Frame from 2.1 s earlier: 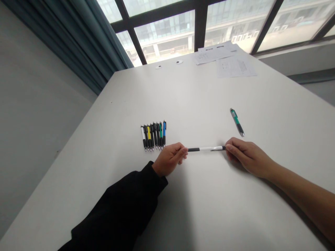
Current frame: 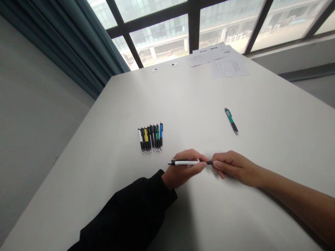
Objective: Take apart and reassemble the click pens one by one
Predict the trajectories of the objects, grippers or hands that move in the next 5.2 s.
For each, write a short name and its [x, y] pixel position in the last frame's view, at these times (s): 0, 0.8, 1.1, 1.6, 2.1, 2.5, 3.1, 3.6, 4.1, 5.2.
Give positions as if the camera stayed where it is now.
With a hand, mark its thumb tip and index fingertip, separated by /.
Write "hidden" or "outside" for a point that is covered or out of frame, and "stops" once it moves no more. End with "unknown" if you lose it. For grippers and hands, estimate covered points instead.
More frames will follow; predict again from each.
white click pen with black grip: [191, 162] [192, 168] [192, 167] [192, 167] [192, 169] [191, 171] [188, 164] stops
left hand: [206, 163]/[206, 163] [206, 165]/[200, 180] [205, 165]/[201, 180] [204, 166]/[201, 177] [209, 171]/[207, 173] [208, 170]/[209, 174] [201, 157]/[203, 174] [201, 157]/[206, 174] [202, 158]/[206, 173] [202, 156]/[209, 167]
right hand: [212, 163]/[222, 175] [211, 164]/[216, 173] [211, 165]/[217, 174] [211, 168]/[217, 175] [211, 171]/[218, 175] [212, 166]/[220, 180] [210, 171]/[212, 171] [211, 161]/[213, 169] [210, 163]/[211, 166] [211, 162]/[211, 162]

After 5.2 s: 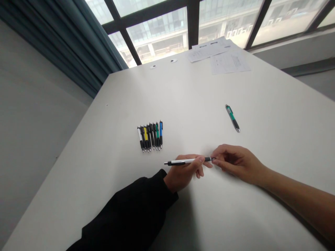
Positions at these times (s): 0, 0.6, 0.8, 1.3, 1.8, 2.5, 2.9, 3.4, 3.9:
white click pen with black grip: [189, 161] [189, 158] [188, 157] [184, 156] stops
silver cone pen tip: [213, 159] [210, 157] [210, 157] [213, 157] [212, 159] [221, 155] [217, 152] stops
left hand: [204, 156]/[211, 167] [202, 153]/[208, 162] [201, 153]/[207, 162] [199, 152]/[204, 159] [197, 152]/[204, 157] [196, 152]/[203, 157] [196, 152]/[203, 157] [197, 151]/[206, 157] [198, 152]/[203, 157]
right hand: [213, 162]/[213, 161] [212, 158]/[214, 164] [211, 160]/[213, 163] [214, 160]/[215, 160] [213, 161]/[217, 163] [225, 158]/[224, 158] [220, 155]/[214, 153] [214, 164]/[209, 161] [218, 162]/[220, 167]

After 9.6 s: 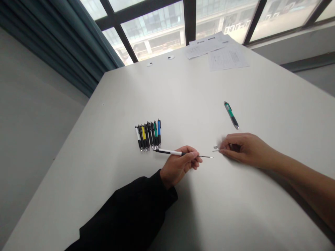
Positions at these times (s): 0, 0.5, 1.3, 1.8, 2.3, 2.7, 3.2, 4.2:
white click pen with black grip: [177, 153] [177, 153] [177, 153] [178, 152] [176, 153] [176, 154] [183, 158] [209, 161]
thin black ink refill: [205, 156] [205, 156] [205, 156] [205, 156] [216, 157] [213, 153] stops
left hand: [200, 153]/[196, 156] [199, 153]/[196, 156] [200, 153]/[197, 156] [201, 152]/[198, 156] [200, 153]/[197, 158] [200, 154]/[196, 159] [210, 163]/[199, 160] [199, 166]/[199, 162]
right hand: [222, 151]/[222, 152] [221, 151]/[223, 153] [221, 150]/[223, 152] [219, 158]/[220, 158] [229, 160]/[234, 164] [227, 157]/[231, 160] [220, 160]/[226, 162] [229, 165]/[232, 167]

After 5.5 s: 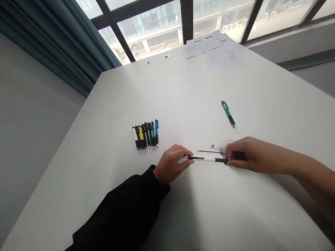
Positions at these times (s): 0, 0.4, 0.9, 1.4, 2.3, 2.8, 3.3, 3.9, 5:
white click pen with black grip: [208, 159] [208, 157] [208, 157] [205, 161] [190, 152] [201, 166] [203, 170] [203, 166] [205, 164]
thin black ink refill: [211, 152] [211, 152] [211, 152] [211, 152] [218, 148] [233, 143] [235, 143] [229, 146] [225, 152]
left hand: [194, 161]/[194, 157] [187, 157]/[181, 156] [188, 156]/[187, 153] [195, 163]/[197, 158] [194, 168]/[193, 161] [201, 182]/[199, 173] [201, 184]/[200, 176] [200, 180]/[200, 171] [203, 175]/[203, 168]
right hand: [230, 165]/[232, 165] [235, 160]/[244, 160] [237, 157]/[245, 160] [230, 159]/[238, 159] [232, 155]/[238, 156] [257, 135]/[252, 133] [247, 127]/[250, 133] [237, 139]/[240, 142] [225, 153]/[233, 159]

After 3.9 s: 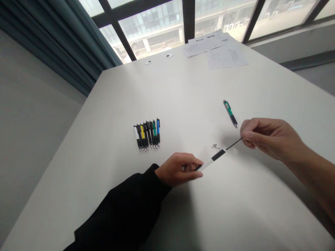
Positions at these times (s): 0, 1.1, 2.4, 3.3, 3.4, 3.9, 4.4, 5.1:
white click pen with black grip: [207, 163] [209, 161] [204, 155] stops
silver cone pen tip: [215, 145] [215, 145] [215, 145] [215, 145] [215, 145] [215, 145] [215, 145] [232, 142]
small metal pen spring: [216, 148] [216, 148] [219, 146] [236, 146] [238, 148] [230, 151] [227, 150] [226, 147]
thin black ink refill: [234, 144] [230, 150] [220, 140] [227, 152] [227, 151] [228, 152] [227, 150] [225, 147]
left hand: [205, 177]/[204, 169] [207, 173]/[207, 166] [202, 160]/[206, 163] [203, 165]/[201, 161] stops
right hand: [242, 136]/[245, 140] [229, 151]/[237, 156] [223, 149]/[222, 150] [243, 146]/[244, 145] [242, 146]/[243, 146] [234, 153]/[234, 153] [230, 154]/[223, 142] [235, 146]/[232, 142]

